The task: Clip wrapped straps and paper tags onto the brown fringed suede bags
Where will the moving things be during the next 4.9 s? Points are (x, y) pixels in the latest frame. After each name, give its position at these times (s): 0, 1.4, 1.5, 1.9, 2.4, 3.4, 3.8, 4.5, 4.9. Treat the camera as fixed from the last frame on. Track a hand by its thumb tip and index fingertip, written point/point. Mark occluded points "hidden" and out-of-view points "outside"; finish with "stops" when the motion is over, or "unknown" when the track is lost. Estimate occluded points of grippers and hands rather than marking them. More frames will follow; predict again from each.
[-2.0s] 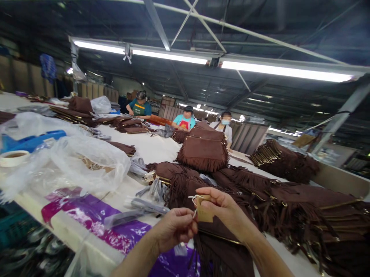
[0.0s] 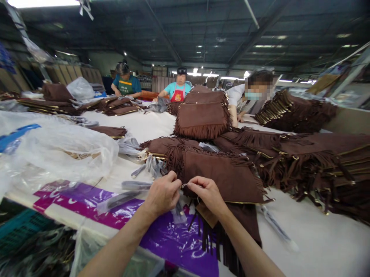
brown paper tag with white string: (206, 213) (209, 217) (208, 216) (207, 214) (207, 212) (186, 201) (187, 203) (182, 196) (179, 191)
left hand: (176, 189)/(177, 190) (173, 184)/(178, 184) (174, 182)/(177, 183) (178, 176)/(179, 178) (176, 183)/(176, 182) (180, 172)/(179, 175) (181, 178)/(182, 180) (179, 179)/(177, 183) (172, 172)/(173, 175)
right hand: (188, 185)/(188, 190) (188, 185)/(185, 188) (186, 184)/(184, 186) (184, 181)/(182, 183) (184, 180)/(184, 185) (180, 178)/(179, 182) (181, 179)/(180, 184) (184, 177)/(184, 180) (188, 193)/(179, 180)

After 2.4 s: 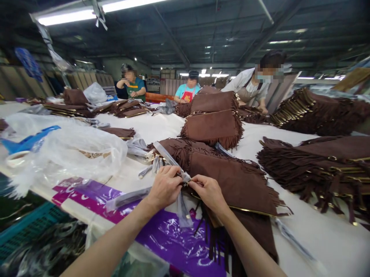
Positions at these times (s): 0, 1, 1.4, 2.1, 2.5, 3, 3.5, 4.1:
brown paper tag with white string: (214, 219) (192, 205) (194, 207) (189, 199) (185, 194) (183, 189) (168, 190) (153, 192)
left hand: (183, 186)/(183, 184) (186, 174)/(185, 177) (188, 180)/(188, 183) (186, 181)/(183, 186) (179, 174)/(179, 177) (176, 176)/(173, 178) (185, 186)/(184, 190) (125, 180)/(132, 173)
right hand: (190, 183)/(191, 188) (187, 180)/(186, 185) (188, 181)/(186, 187) (191, 180)/(191, 183) (195, 197)/(185, 182) (189, 186)/(182, 188) (188, 185)/(185, 190) (184, 190)/(185, 193)

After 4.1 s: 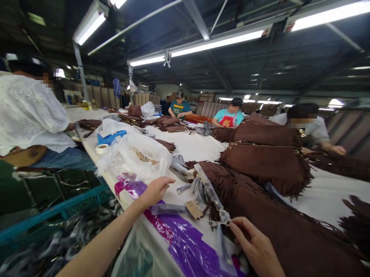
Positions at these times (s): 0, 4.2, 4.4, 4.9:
right hand: (229, 222)/(228, 227) outside outside outside

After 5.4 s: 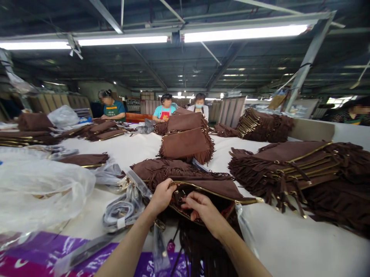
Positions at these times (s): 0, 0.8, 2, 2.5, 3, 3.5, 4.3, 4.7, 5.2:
brown fringed suede bag: (202, 196) (200, 193) (205, 201) (208, 202) (210, 199) (212, 200) (210, 197) (205, 198) (204, 199)
coiled gray wrapped strap with gold clasp: (120, 213) (120, 213) (120, 213) (121, 213) (123, 206) (147, 222) (145, 226) (145, 225) (141, 226)
left hand: (175, 185)/(175, 190) (173, 185)/(176, 188) (155, 198)/(161, 189) (125, 225)/(137, 211) (128, 188)/(131, 193) (164, 197)/(164, 203) (176, 194)/(179, 200) (183, 197)/(184, 204) (182, 200)/(182, 207)
right hand: (185, 197)/(187, 203) (178, 197)/(182, 200) (179, 193)/(179, 200) (175, 202)/(176, 208) (174, 204)/(173, 211) (176, 202)/(172, 205) (178, 199)/(183, 204) (193, 189)/(193, 197) (206, 181)/(198, 178)

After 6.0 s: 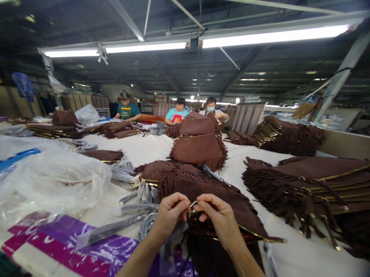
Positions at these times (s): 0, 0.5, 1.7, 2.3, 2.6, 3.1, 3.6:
brown fringed suede bag: (214, 206) (213, 210) (212, 210) (215, 216) (212, 211) (213, 208) (210, 208)
coiled gray wrapped strap with gold clasp: (150, 227) (151, 227) (151, 229) (149, 242) (169, 248) (219, 239) hidden
left hand: (190, 203)/(191, 209) (190, 210)/(190, 212) (189, 220)/(190, 216) (171, 204)/(180, 205) (184, 229)/(194, 217) (186, 199)/(185, 205) (183, 222)/(193, 220)
right hand: (199, 201)/(198, 201) (193, 208)/(196, 209) (196, 216)/(198, 225) (156, 263)/(154, 256) (141, 265)/(143, 250) (229, 265)/(221, 255) (212, 233)/(206, 227)

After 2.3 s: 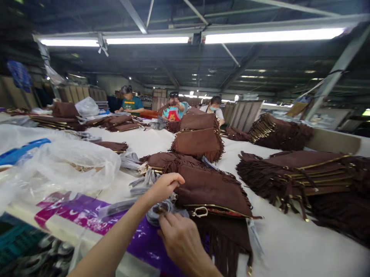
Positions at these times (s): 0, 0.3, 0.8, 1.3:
coiled gray wrapped strap with gold clasp: (160, 212) (175, 218) (215, 209) hidden
left hand: (176, 184)/(184, 185) (187, 204)/(195, 195) (189, 180)/(188, 186) (186, 198)/(194, 198)
right hand: (165, 226)/(164, 221) (153, 229)/(153, 220) (222, 227)/(216, 221) (209, 207)/(205, 203)

